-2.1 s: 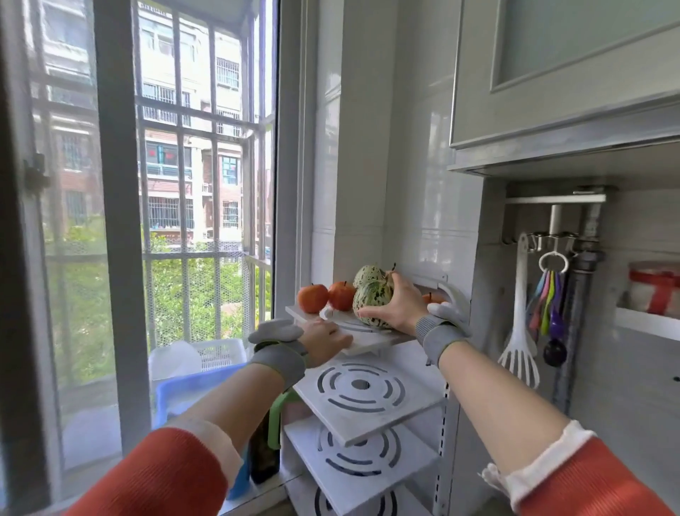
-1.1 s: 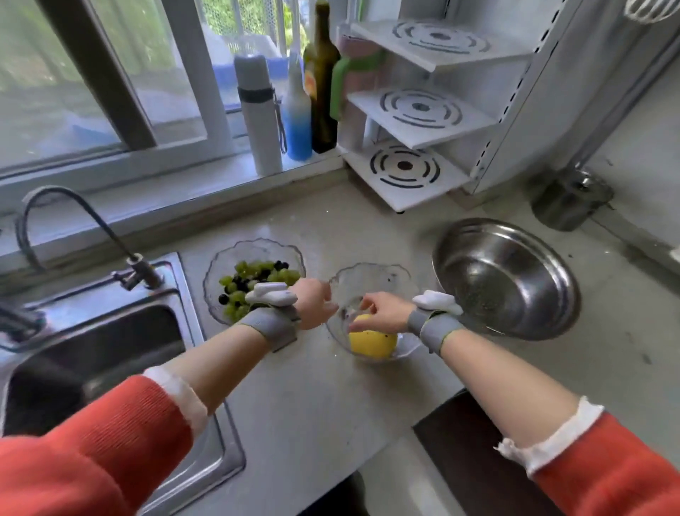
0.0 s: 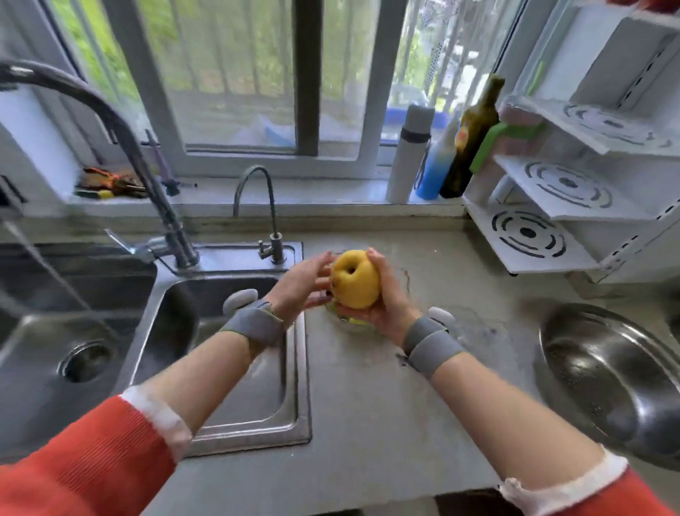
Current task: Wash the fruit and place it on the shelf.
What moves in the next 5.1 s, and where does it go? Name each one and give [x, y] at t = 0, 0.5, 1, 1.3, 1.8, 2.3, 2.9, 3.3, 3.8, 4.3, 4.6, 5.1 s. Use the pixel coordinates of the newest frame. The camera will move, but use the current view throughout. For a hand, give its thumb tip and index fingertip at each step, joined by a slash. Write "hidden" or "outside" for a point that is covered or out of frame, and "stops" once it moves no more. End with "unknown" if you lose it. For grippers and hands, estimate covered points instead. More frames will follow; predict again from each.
yellow apple: [355, 280] [6, 335] [24, 323] [54, 312] [43, 305] [29, 291] [30, 301] [33, 285] [39, 281] [46, 287] [41, 288] [23, 290]
left hand: [333, 252]/[348, 264] [3, 331]/[41, 297] [17, 292]/[35, 310] [46, 284]/[63, 307] [44, 281]/[61, 293] [37, 267]/[67, 286] [38, 275]/[59, 278] [32, 282]/[57, 289] [32, 263]/[49, 255] [49, 272]/[55, 281] [47, 278]/[57, 274] [37, 274]/[58, 275]
right hand: [364, 250]/[347, 268] [65, 293]/[50, 325] [49, 303]/[56, 317] [54, 293]/[71, 309] [37, 286]/[56, 286] [12, 274]/[41, 277] [35, 279]/[24, 281] [31, 272]/[42, 272] [48, 261]/[49, 275] [38, 271]/[60, 277] [39, 266]/[55, 278] [0, 314]/[33, 273]

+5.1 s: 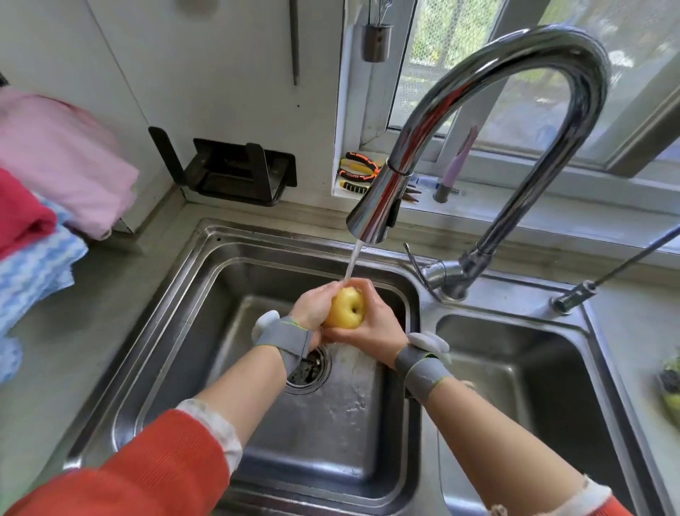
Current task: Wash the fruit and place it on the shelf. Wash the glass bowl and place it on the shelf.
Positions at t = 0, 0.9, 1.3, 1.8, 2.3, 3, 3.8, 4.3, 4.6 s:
yellow apple: [344, 309] [505, 404] outside hidden hidden hidden hidden hidden hidden
left hand: [339, 283]/[352, 287] [408, 354]/[391, 349] outside unknown
right hand: [323, 333]/[344, 285] [485, 427]/[476, 360] outside unknown

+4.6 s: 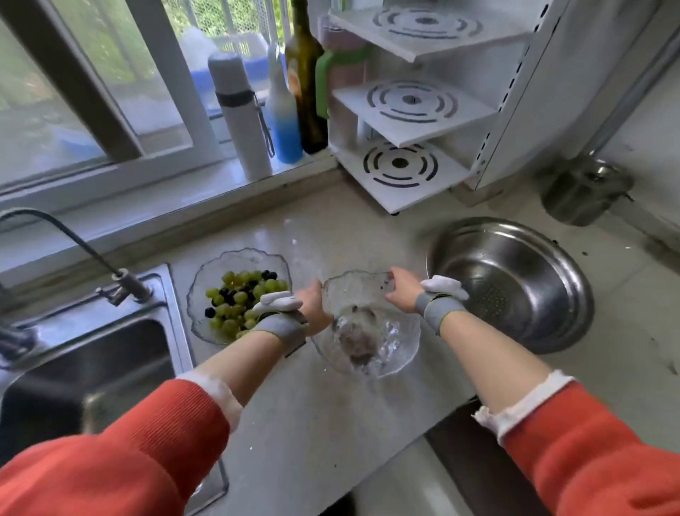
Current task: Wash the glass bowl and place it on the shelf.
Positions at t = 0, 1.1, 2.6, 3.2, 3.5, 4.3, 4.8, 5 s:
clear glass bowl: [363, 323] outside outside outside outside outside outside outside
left hand: [331, 312]/[318, 292] outside outside outside outside unknown
right hand: [384, 291]/[386, 282] [16, 415]/outside outside outside outside outside outside outside

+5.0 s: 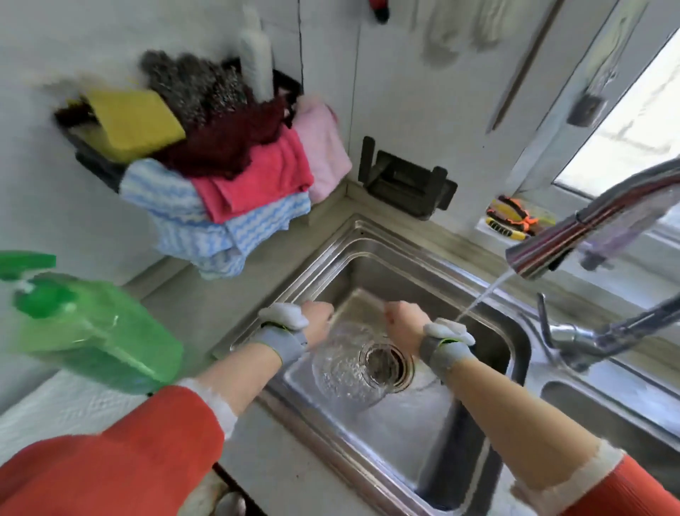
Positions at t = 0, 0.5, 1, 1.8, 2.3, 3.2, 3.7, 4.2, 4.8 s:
yellow and green sponge: [134, 119] [134, 119] [128, 117] [47, 113] [99, 274] [206, 304] [404, 344] [463, 361] [459, 350]
left hand: [326, 322]/[330, 325] [179, 188]/[197, 178] outside/[10, 179] [24, 228]/[49, 251] [26, 232]/[47, 255] [130, 244]/[146, 251] [381, 328]/[377, 322] [475, 361]/[474, 360] [454, 336]/[453, 338]
right hand: [393, 326]/[386, 327] [276, 134]/[262, 138] [113, 124]/[149, 105] outside/[28, 81] [41, 248]/[76, 262] [186, 277]/[160, 297] [436, 321]/[388, 329] [483, 330]/[454, 341] [487, 329]/[454, 340]

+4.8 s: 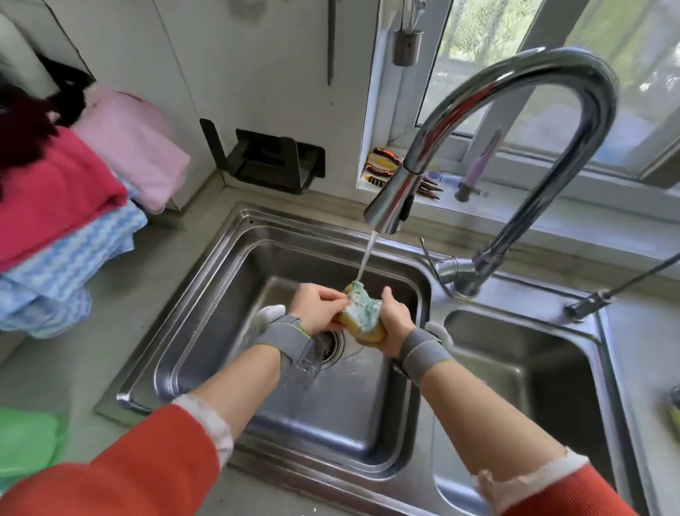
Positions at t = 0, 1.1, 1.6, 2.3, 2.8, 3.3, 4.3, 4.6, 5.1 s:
clear glass bowl: [292, 346] [292, 346] [292, 346] [285, 354] [300, 332] [302, 310] [293, 315] [283, 337] [291, 333]
yellow and green sponge: [363, 313] [331, 343] [334, 354] [335, 347] [321, 349] [263, 323] [264, 362] [326, 268] [278, 277]
left hand: [349, 304]/[350, 306] [326, 337]/[328, 337] [289, 349]/[293, 342] [253, 379]/[257, 383] [253, 338]/[262, 308] [244, 330]/[245, 297] [243, 333]/[248, 301] [237, 329]/[246, 301] [243, 321]/[258, 293]
right hand: [383, 285]/[360, 304] [336, 310]/[324, 325] [314, 341]/[329, 342] [332, 346]/[334, 325] [318, 346]/[319, 337] [266, 332]/[269, 311] [294, 368]/[262, 359] [342, 259]/[338, 257] [293, 288]/[288, 267]

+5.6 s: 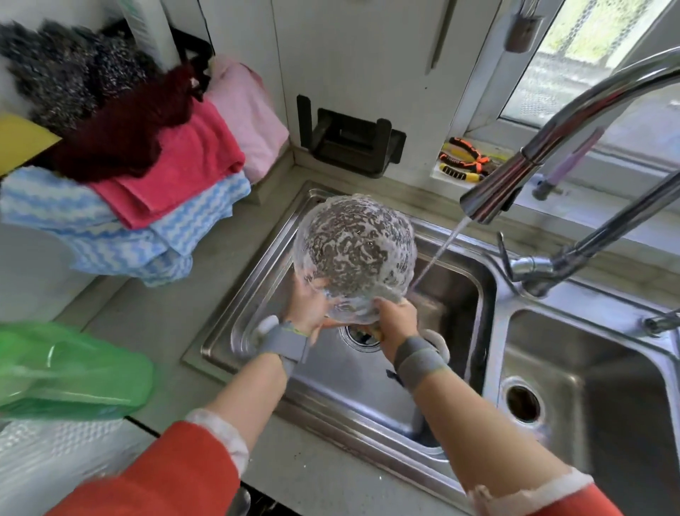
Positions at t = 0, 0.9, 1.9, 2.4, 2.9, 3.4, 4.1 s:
clear glass bowl: [354, 256] [356, 262] [358, 288] [350, 321] [426, 361] [428, 330] [416, 295]
yellow and green sponge: [385, 301] [384, 321] [387, 244] [416, 314] [528, 385] [499, 424] [499, 424]
left hand: [328, 294]/[321, 263] [324, 305]/[336, 287] [331, 235]/[354, 260] [369, 287]/[367, 296] [444, 357]/[439, 363] [436, 300]/[441, 312] [410, 251]/[422, 266]
right hand: [373, 308]/[369, 300] [375, 317]/[370, 305] [378, 244]/[375, 226] [406, 293]/[398, 295] [522, 369]/[529, 378] [488, 308]/[480, 302] [413, 257]/[412, 248]

